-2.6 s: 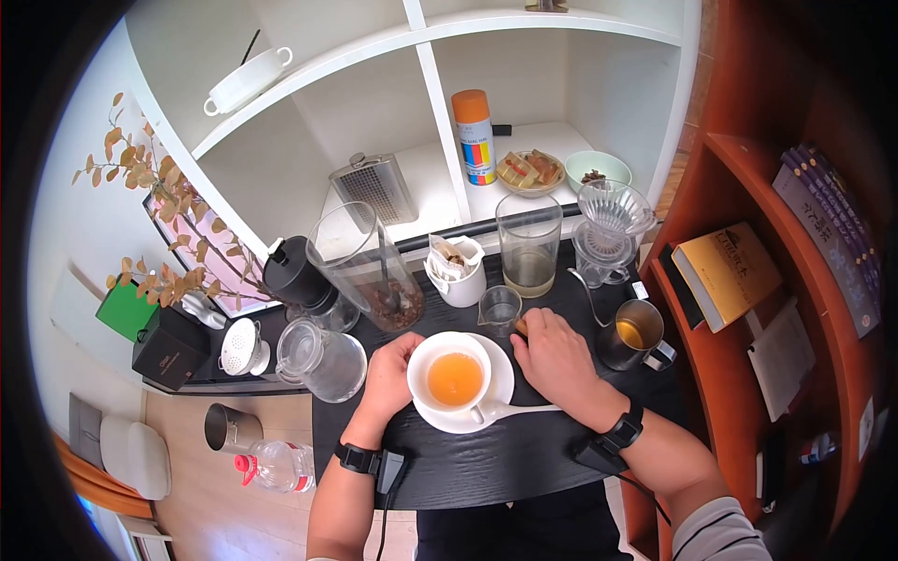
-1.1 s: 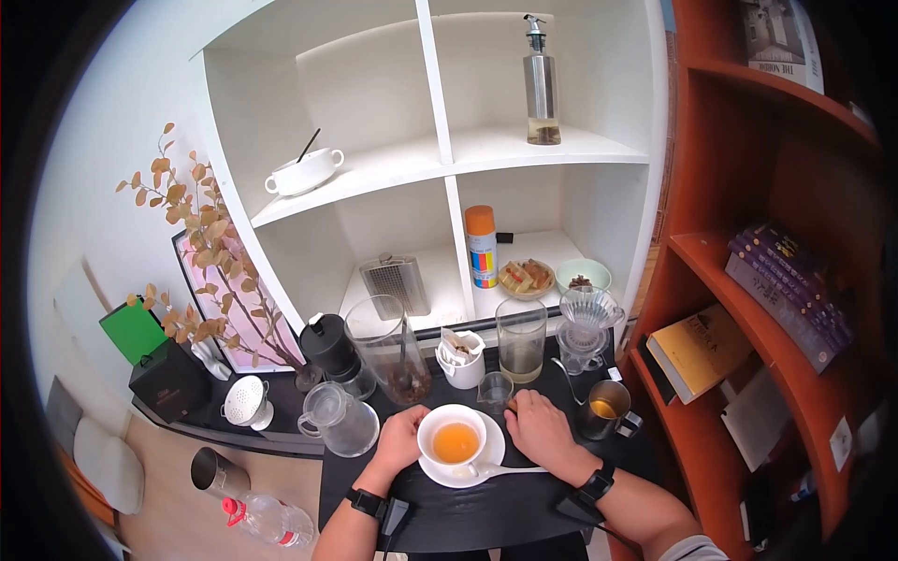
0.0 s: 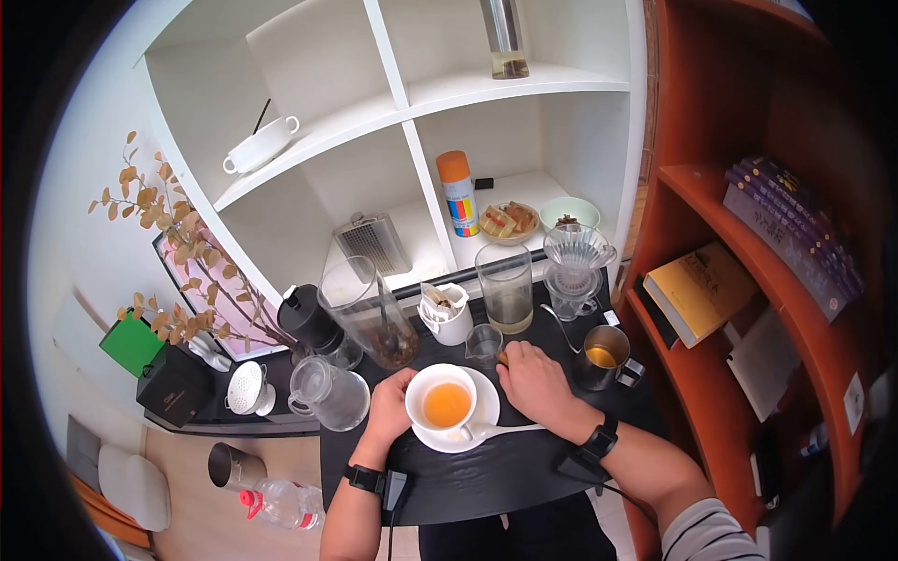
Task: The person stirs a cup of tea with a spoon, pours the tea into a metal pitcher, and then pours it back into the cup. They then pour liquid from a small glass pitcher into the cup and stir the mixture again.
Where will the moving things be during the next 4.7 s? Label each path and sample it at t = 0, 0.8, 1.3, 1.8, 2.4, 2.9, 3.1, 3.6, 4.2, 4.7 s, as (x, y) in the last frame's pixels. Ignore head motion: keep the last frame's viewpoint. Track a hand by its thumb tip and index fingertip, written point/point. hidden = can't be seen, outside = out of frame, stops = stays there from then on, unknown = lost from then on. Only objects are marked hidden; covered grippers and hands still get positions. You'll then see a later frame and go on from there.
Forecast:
white ceramic spoon: (505, 429) (505, 429) (505, 429) (496, 429) (478, 396) (462, 389) (464, 391) (465, 386) (459, 390) (462, 394)
right hand: (501, 368)/(513, 359) (509, 395)/(515, 386) (524, 440)/(528, 424) (515, 428)/(516, 424) (494, 398)/(487, 394) (458, 379)/(458, 380) (461, 379)/(461, 378) (470, 367)/(464, 367) (467, 374)/(462, 375) (466, 378)/(463, 377)

